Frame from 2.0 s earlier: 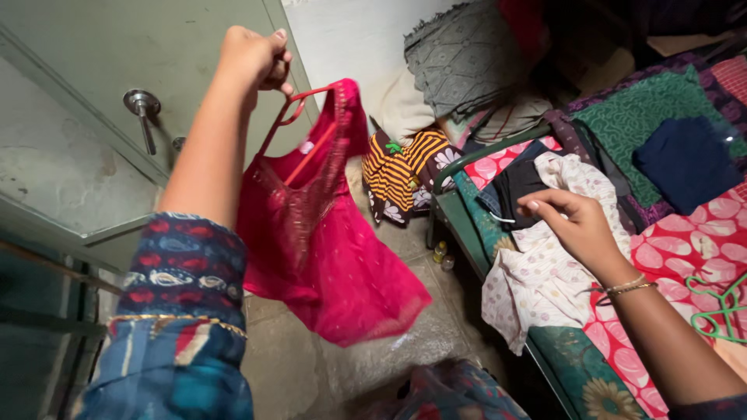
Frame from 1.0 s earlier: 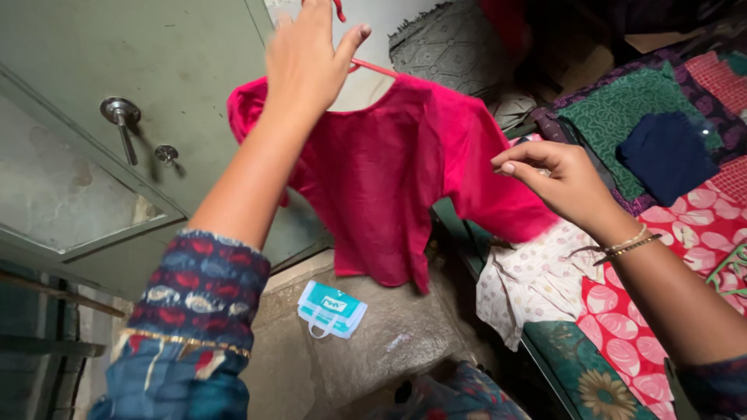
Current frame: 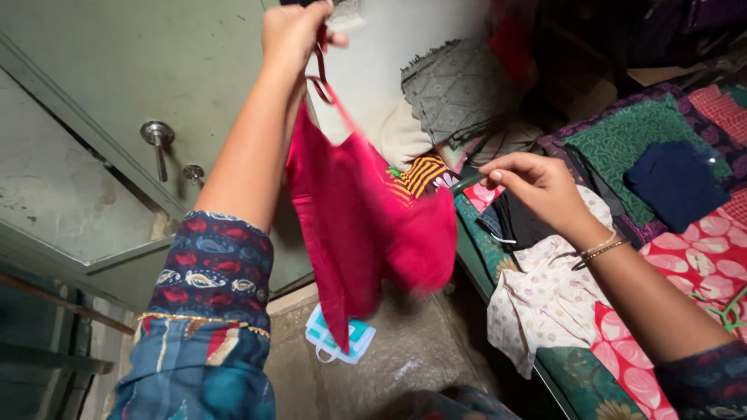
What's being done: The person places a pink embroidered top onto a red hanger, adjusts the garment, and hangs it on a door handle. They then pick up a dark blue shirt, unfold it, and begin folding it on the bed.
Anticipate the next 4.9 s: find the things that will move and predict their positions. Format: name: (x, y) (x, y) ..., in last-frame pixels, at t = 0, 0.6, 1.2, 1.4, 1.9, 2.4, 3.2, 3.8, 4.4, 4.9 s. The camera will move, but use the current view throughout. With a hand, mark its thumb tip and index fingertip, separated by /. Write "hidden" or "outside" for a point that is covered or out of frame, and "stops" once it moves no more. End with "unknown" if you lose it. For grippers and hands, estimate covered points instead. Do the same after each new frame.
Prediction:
pink embroidered top: (356, 222) (360, 231) (391, 257) (402, 272) (474, 353) outside outside outside outside outside
red plastic hanger: (323, 89) (345, 102) (384, 163) (394, 171) (491, 251) outside outside outside outside outside
left hand: (328, 4)/(325, 25) (333, 42)/(327, 42) (374, 107)/(367, 108) (376, 101)/(381, 99) (387, 180)/(387, 166) (476, 270)/(485, 245) outside (583, 407)/(581, 401) (544, 355)/(540, 345) (600, 287)/(597, 281)
right hand: (496, 174)/(484, 170) (446, 107)/(438, 102) (387, 148)/(375, 132) (401, 150)/(391, 133) (538, 201)/(526, 189) outside unknown

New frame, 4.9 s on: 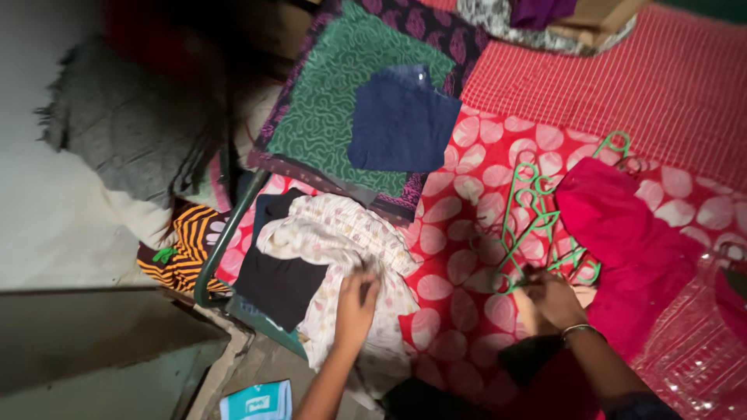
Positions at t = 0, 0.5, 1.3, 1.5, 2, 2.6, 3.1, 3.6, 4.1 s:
dark blue denim shirt: (403, 120) (403, 120) (403, 120) (427, 95) (430, 136) (439, 296) (428, 327) (428, 327) (436, 308)
green plastic hanger: (531, 245) (533, 237) (450, 254) (457, 257) (493, 274) (605, 230) (470, 305) (472, 358) (582, 266)
left hand: (375, 286)/(371, 278) (384, 181)/(375, 168) (386, 153)/(376, 133) (397, 132)/(373, 115) (419, 157)/(408, 163) (375, 326)/(380, 308) (426, 346)/(434, 335) (495, 355)/(503, 349) (483, 376)/(484, 352)
right hand: (526, 291)/(522, 281) (520, 289)/(514, 263) (450, 312)/(443, 308) (460, 317)/(457, 311) (497, 307)/(494, 298) (598, 324)/(603, 305) (539, 354)/(538, 336) (503, 402)/(495, 381) (554, 339)/(574, 314)

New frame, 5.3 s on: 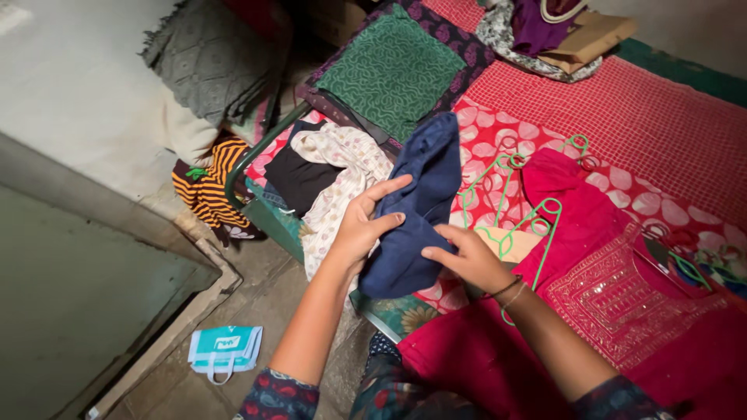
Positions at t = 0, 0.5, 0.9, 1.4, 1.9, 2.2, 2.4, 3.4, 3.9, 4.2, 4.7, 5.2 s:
dark blue denim shirt: (414, 210) (438, 227) (447, 215) (407, 233) (419, 240) (424, 240) (427, 239) (442, 225) (441, 243) (446, 246) (429, 209) (385, 211)
left hand: (404, 221)/(409, 180) (343, 225)/(361, 207) (285, 219)/(318, 188) (314, 134)/(319, 119) (390, 294)/(394, 281) (396, 273)/(405, 260) (403, 286)/(404, 272) (339, 213)/(340, 204) (374, 240)/(384, 231) (360, 224)/(363, 217) (350, 192)/(352, 195) (269, 246)/(281, 241)
right hand: (426, 253)/(423, 239) (518, 188)/(515, 193) (610, 171)/(598, 163) (536, 149)/(530, 142) (447, 307)/(446, 297) (443, 300)/(445, 287) (436, 297)/(432, 282) (517, 265)/(515, 251) (462, 274)/(457, 273) (466, 246)/(466, 243) (489, 165)/(495, 155) (464, 103)/(445, 110)

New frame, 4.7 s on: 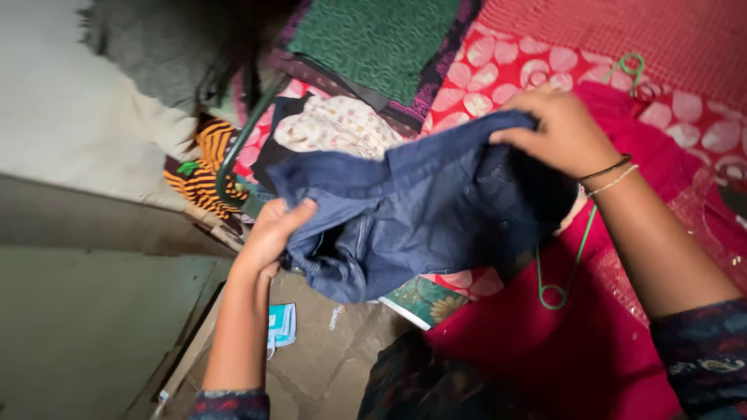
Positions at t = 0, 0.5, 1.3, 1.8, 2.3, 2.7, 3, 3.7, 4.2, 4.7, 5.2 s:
dark blue denim shirt: (420, 210) (345, 261) (230, 391) (138, 376) (49, 379) outside (83, 418) outside outside outside outside
left hand: (316, 204)/(323, 202) (192, 344)/(218, 317) outside outside outside outside/(41, 370) (17, 400)/(35, 365) outside outside outside outside
right hand: (497, 137)/(504, 120) (436, 77)/(411, 88) (305, 207)/(299, 202) (145, 213)/(153, 208) outside/(0, 261) outside outside (202, 203)/(207, 209) (265, 318)/(265, 301) (271, 316)/(271, 312) (245, 327)/(256, 340)

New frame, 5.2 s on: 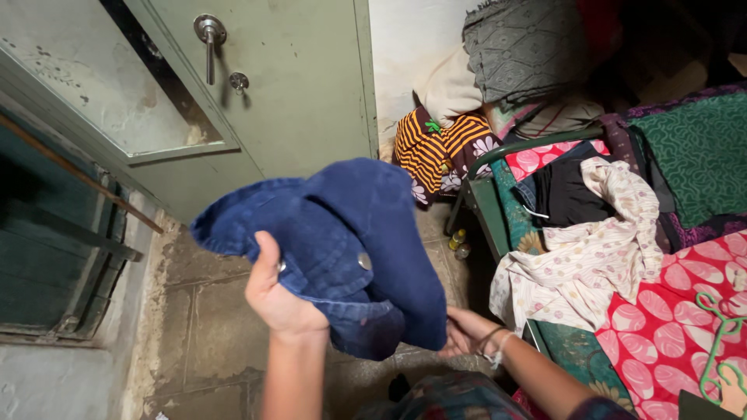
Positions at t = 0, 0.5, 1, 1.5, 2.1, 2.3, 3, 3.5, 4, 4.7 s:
dark blue denim shirt: (344, 257) (314, 225) (365, 258) (364, 274) (452, 260) (466, 252) (499, 240) (500, 249) (452, 271) (443, 292)
left hand: (260, 237)/(294, 213) (143, 233)/(185, 193) (292, 248)/(320, 236) (322, 261)/(345, 258) (335, 288)/(349, 294) (351, 292)/(343, 265) (459, 314)/(458, 299) (458, 293)/(441, 280) (367, 278)/(355, 268) (375, 314)/(371, 295)
right hand: (438, 307)/(426, 321) (601, 185)/(612, 129) (616, 166)/(605, 138) (608, 189)/(604, 165) (643, 170)/(635, 132) (635, 177)/(631, 124) (572, 193)/(580, 135) (646, 216)/(629, 146) (643, 257)/(638, 223) (636, 252)/(643, 240)

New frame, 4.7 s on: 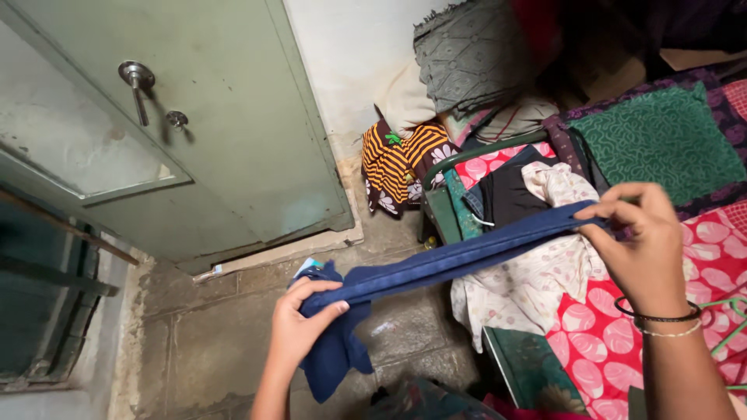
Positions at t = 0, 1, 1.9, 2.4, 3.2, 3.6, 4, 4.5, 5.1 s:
dark blue denim shirt: (403, 280) (453, 280) (424, 300) (421, 294) (443, 294) (457, 291) (452, 287) (431, 269) (387, 293)
left hand: (341, 307)/(336, 289) (343, 276)/(341, 281) (370, 281)/(370, 264) (380, 302)/(377, 290) (384, 298)/(394, 306) (395, 307)/(419, 298) (398, 261)/(407, 281) (384, 275)/(384, 261) (339, 281)/(345, 263)
right hand: (582, 226)/(588, 213) (623, 205)/(622, 192) (474, 248)/(454, 235) (474, 245)/(466, 237) (506, 229)/(488, 208) (520, 223)/(505, 190) (521, 219)/(508, 189) (504, 210)/(489, 202) (430, 271)/(431, 264)

